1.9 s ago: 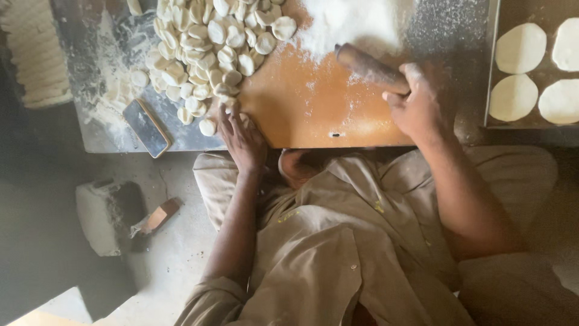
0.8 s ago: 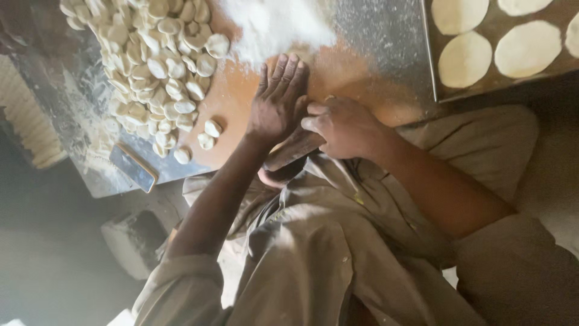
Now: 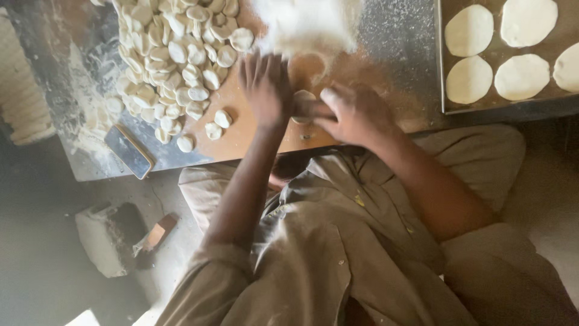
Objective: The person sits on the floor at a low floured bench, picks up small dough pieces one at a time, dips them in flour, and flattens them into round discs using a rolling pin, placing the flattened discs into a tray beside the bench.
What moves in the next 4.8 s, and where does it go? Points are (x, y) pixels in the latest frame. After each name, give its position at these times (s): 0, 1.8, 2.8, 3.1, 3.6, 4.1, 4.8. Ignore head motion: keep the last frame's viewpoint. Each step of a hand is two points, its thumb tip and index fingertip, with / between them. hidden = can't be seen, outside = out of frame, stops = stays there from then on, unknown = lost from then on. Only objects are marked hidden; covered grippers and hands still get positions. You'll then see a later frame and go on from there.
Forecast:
wooden rolling pin: (309, 109) (292, 142) (306, 130) (311, 144) (318, 140) (307, 99) (302, 100)
dough piece: (303, 106) hidden hidden outside stops
dough piece: (223, 119) (223, 119) hidden hidden (298, 101) (300, 99) (291, 103)
left hand: (283, 61)/(278, 55) (538, 86)/(563, 49) (249, 89)/(251, 76) (312, 98)/(305, 68) (305, 127)/(295, 97) (281, 43)/(278, 39) (268, 47)/(269, 49)
right hand: (320, 123)/(331, 106) (302, 132)/(305, 124) (323, 136)/(316, 116) (327, 146)/(320, 129) (331, 142)/(321, 121) (317, 114)/(326, 95) (313, 112)/(323, 95)

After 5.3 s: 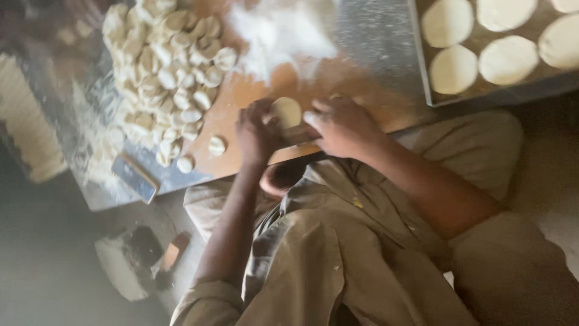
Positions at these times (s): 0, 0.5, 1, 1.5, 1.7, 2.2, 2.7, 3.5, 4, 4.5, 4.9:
wooden rolling pin: (301, 135) (311, 107) (320, 79) (298, 142) (303, 141) (303, 147) (294, 110) (293, 108) (300, 139) (304, 132) (307, 127)
dough piece: (286, 112) (325, 76) (374, 32) outside stops
dough piece: (217, 146) (217, 146) (215, 146) (255, 103) (274, 83) (273, 86) (285, 120) (281, 120) (288, 117) (343, 74) (399, 30)
left hand: (275, 119)/(272, 105) (423, 12)/(423, 0) (232, 143)/(209, 130) (247, 102)/(243, 93) (270, 81)/(260, 64) (290, 116)/(279, 86) (264, 68)/(250, 52) (265, 64)/(260, 64) (282, 106)/(278, 103) (473, 26)/outside (220, 112)/(193, 97)
right hand: (320, 138)/(314, 121) (318, 130)/(306, 115) (336, 88)/(348, 81) (316, 142)/(307, 123) (317, 144)/(307, 125) (316, 152)/(316, 134) (307, 115)/(315, 99) (302, 120)/(312, 101) (324, 133)/(310, 124) (302, 138)/(297, 124) (334, 125)/(326, 117)

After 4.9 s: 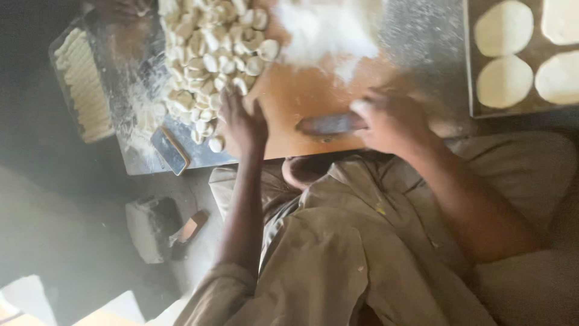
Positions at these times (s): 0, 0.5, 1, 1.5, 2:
wooden rolling pin: (339, 124) (354, 83) (337, 147) (340, 141) (332, 110)
dough piece: (451, 34) outside hidden hidden hidden
dough piece: (216, 143) (246, 132) (280, 120) (320, 105) (324, 103)
left hand: (257, 100)/(235, 82) (254, 130)/(253, 118) (342, 103)/(332, 70) (330, 130)/(321, 99) (308, 71)/(307, 63)
right hand: (367, 126)/(360, 116) (370, 101)/(381, 83) (353, 149)/(340, 130) (353, 142)/(350, 124) (348, 121)/(351, 99)

